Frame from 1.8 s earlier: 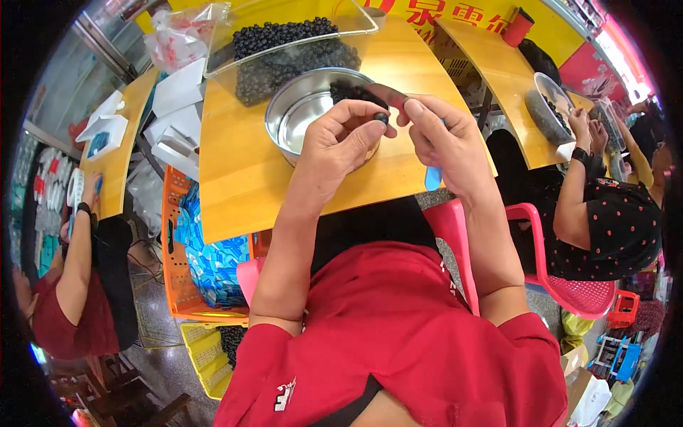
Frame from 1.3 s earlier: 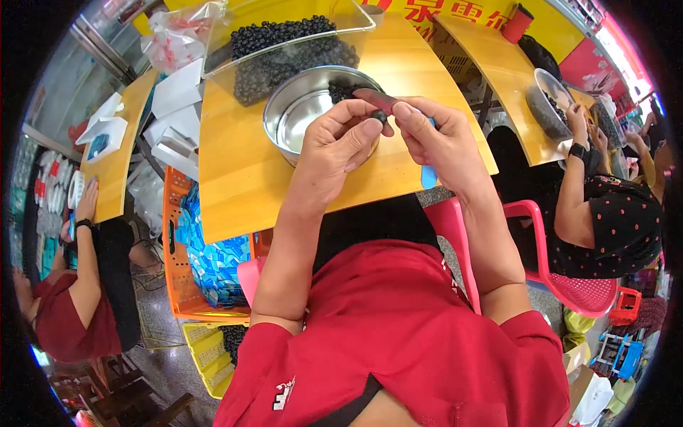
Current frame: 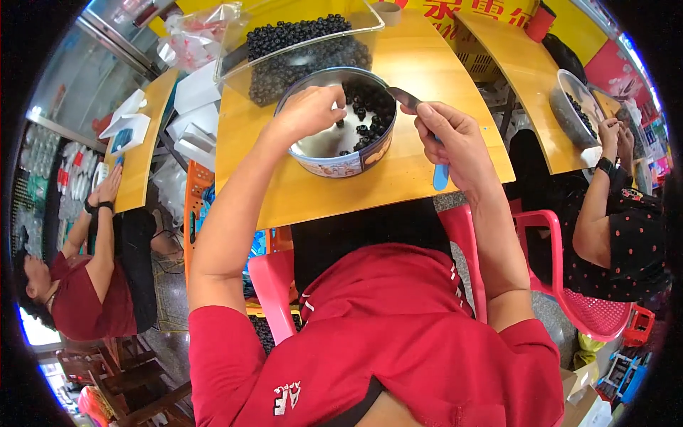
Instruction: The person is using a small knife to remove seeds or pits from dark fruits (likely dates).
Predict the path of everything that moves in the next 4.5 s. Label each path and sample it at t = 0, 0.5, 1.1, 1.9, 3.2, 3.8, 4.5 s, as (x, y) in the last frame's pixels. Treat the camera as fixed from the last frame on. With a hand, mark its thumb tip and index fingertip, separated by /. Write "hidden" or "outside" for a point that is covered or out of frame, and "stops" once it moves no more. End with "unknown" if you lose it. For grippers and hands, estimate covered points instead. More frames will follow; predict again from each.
small knife with blue handle: (431, 124) (423, 122) (395, 123) (390, 128) (399, 124) (414, 118) (427, 117)
small dark round fruit: hidden (356, 104) (371, 121) (363, 123) (361, 127) hidden hidden
handful of dark round fruits: hidden hidden (331, 136) (329, 142) (328, 139) (318, 125) (334, 114)
left hand: (342, 112)/(339, 106) (358, 117)/(355, 105) (364, 129)/(368, 114) (361, 131)/(362, 120) (357, 132)/(358, 124) (322, 94)/(337, 106) (359, 123)/(354, 111)
right hand: (425, 107)/(407, 111) (415, 104)/(396, 105) (385, 108)/(368, 111) (377, 116)/(364, 112) (386, 117)/(368, 116) (405, 102)/(388, 107) (413, 101)/(398, 102)

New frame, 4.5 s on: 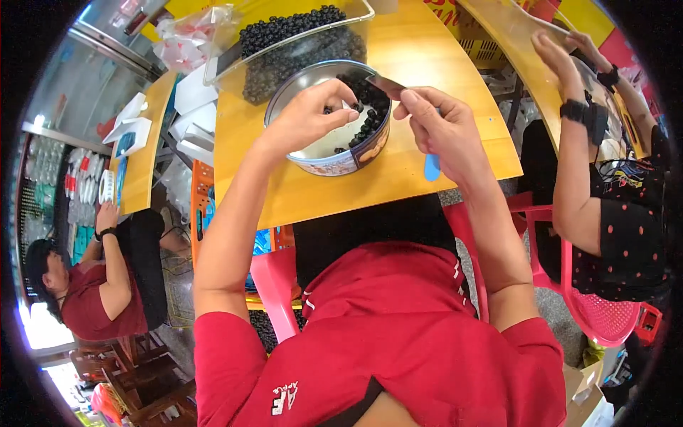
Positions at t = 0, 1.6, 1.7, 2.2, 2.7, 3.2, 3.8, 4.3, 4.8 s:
small knife with blue handle: (424, 111) (393, 117) (392, 119) (389, 121) (401, 111) (428, 110) (410, 111) (390, 113) (389, 109)
small dark round fruit: (356, 107) (348, 119) (349, 122) (350, 126) hidden hidden hidden hidden hidden
small dark round fruit: hidden hidden hidden hidden hidden hidden (362, 110) (358, 116) (340, 108)
handful of dark round fruits: (328, 110) (316, 146) (316, 146) (317, 148) (312, 148) (315, 134) (320, 116) (327, 135) (326, 158)
left hand: (353, 119)/(348, 106) (352, 133)/(351, 116) (351, 132)/(351, 115) (351, 133)/(349, 118) (307, 106)/(327, 110) (369, 113)/(363, 110) (351, 119)/(352, 120) (358, 125)/(361, 115) (332, 114)/(341, 105)
right hand: (407, 95)/(392, 95) (383, 105)/(370, 95) (380, 111)/(364, 101) (369, 123)/(356, 107) (389, 102)/(371, 99) (422, 95)/(403, 92) (395, 96)/(382, 95) (366, 102)/(362, 96) (376, 100)/(360, 92)

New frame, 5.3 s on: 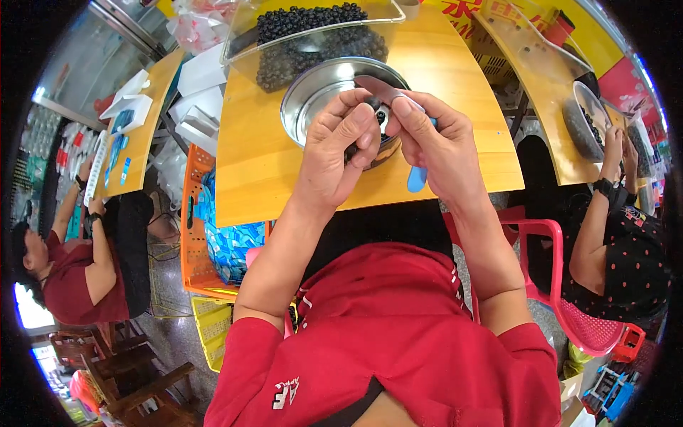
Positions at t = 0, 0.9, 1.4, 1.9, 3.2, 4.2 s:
small knife with blue handle: (414, 111) (423, 115) (444, 114) (424, 113) (410, 112) (414, 110)
handful of dark round fruits: (351, 151) (346, 119) (348, 111) (350, 103) (348, 127) (354, 147)
left hand: (361, 108)/(368, 95) (350, 84)/(369, 84) (361, 126)/(368, 115) (383, 105)/(387, 99) (380, 120)/(380, 108) (364, 105)/(375, 97)
right hand: (402, 105)/(387, 93) (419, 99)/(398, 93) (443, 98)/(425, 91) (415, 95)/(400, 93) (397, 102)/(389, 90) (399, 106)/(386, 88)

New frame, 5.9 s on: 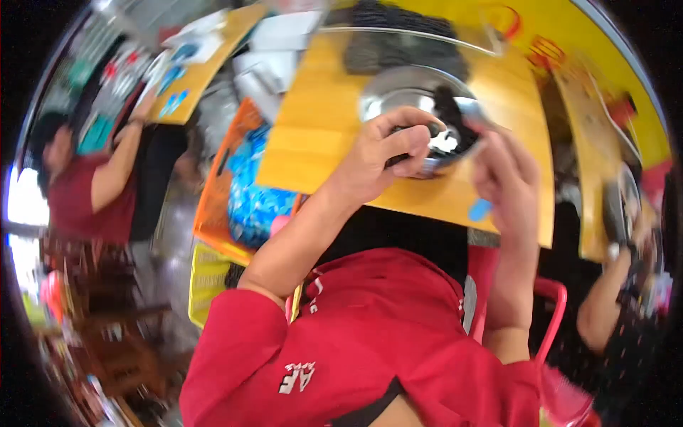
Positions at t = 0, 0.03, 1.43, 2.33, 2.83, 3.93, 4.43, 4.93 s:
small knife with blue handle: (492, 144) (504, 143) (533, 136) (533, 127) (539, 123) (531, 125) (531, 125) (530, 119)
left hand: (412, 133)/(424, 124) (397, 133)/(410, 124) (502, 380)/(530, 371) outside outside/(548, 420) (439, 107)/(455, 101) (431, 100)/(438, 91) (427, 123)/(439, 120)
right hand: (485, 132)/(467, 120) (498, 134)/(481, 120) (525, 113)/(532, 109) (526, 106)/(532, 104) (530, 101)/(536, 101) (526, 104)/(533, 112) (524, 105)/(531, 113) (522, 110)/(528, 109)

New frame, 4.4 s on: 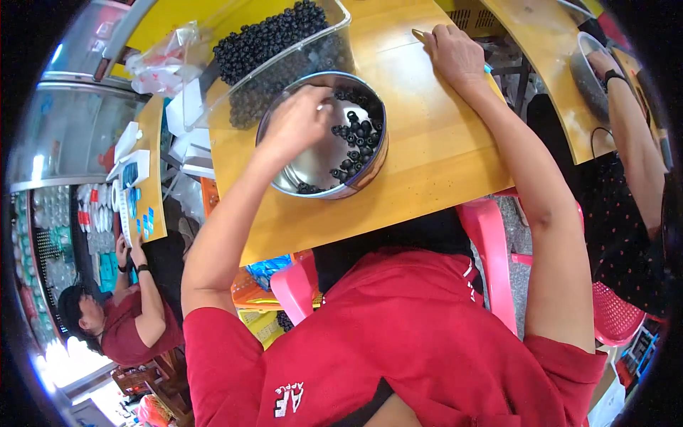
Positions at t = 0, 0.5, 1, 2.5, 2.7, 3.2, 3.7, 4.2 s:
small knife with blue handle: (448, 50) (443, 45) (474, 78) (359, 109) (353, 109) (369, 98) (378, 102) (414, 92)
small dark round fruit: hidden hidden hidden (327, 126) (317, 126) (334, 115) (338, 105) hidden
left hand: (326, 106)/(329, 89) (332, 135)/(343, 122) (338, 138)/(344, 123) (328, 140)/(324, 118) (316, 137)/(318, 119) (330, 124)/(339, 108) (329, 113)/(339, 103) (294, 108)/(308, 104)
right hand: (428, 35)/(441, 38) (429, 42)/(435, 35) (459, 71)/(457, 68) (335, 117)/(335, 111) (332, 117)/(331, 109) (340, 104)/(347, 97) (377, 96)/(354, 85) (410, 80)/(389, 79)

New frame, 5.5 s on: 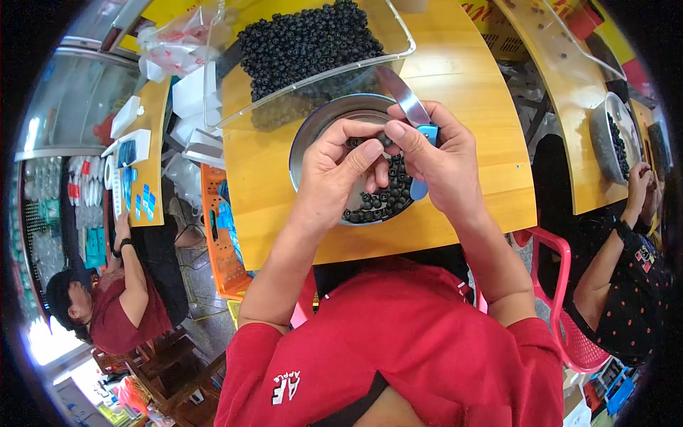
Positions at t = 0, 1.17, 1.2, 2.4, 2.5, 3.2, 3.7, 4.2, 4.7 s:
small knife with blue handle: (425, 126) (404, 142) (405, 141) (430, 135) (425, 134) (414, 134) (403, 139) (456, 125) (464, 131)
small dark round fruit: (384, 139) (365, 134) (366, 133) (350, 154) (348, 157) hidden hidden hidden hidden
small dark round fruit: hidden hidden hidden (393, 142) (388, 141) (376, 142) (369, 138) (341, 140) hidden
left hand: (376, 144)/(384, 128) (354, 139)/(367, 124) (354, 136)/(367, 122) (390, 153)/(387, 138) (389, 154)/(388, 138) (365, 146)/(380, 134) (360, 142)/(371, 129) (345, 101)/(352, 125) (382, 146)/(386, 137)
right hand: (395, 124)/(394, 110) (396, 137)/(379, 124) (397, 136)/(381, 123) (408, 131)/(397, 125) (402, 131)/(391, 125) (393, 131)/(378, 125) (395, 135)/(373, 120) (455, 114)/(431, 106) (463, 119)/(442, 111)

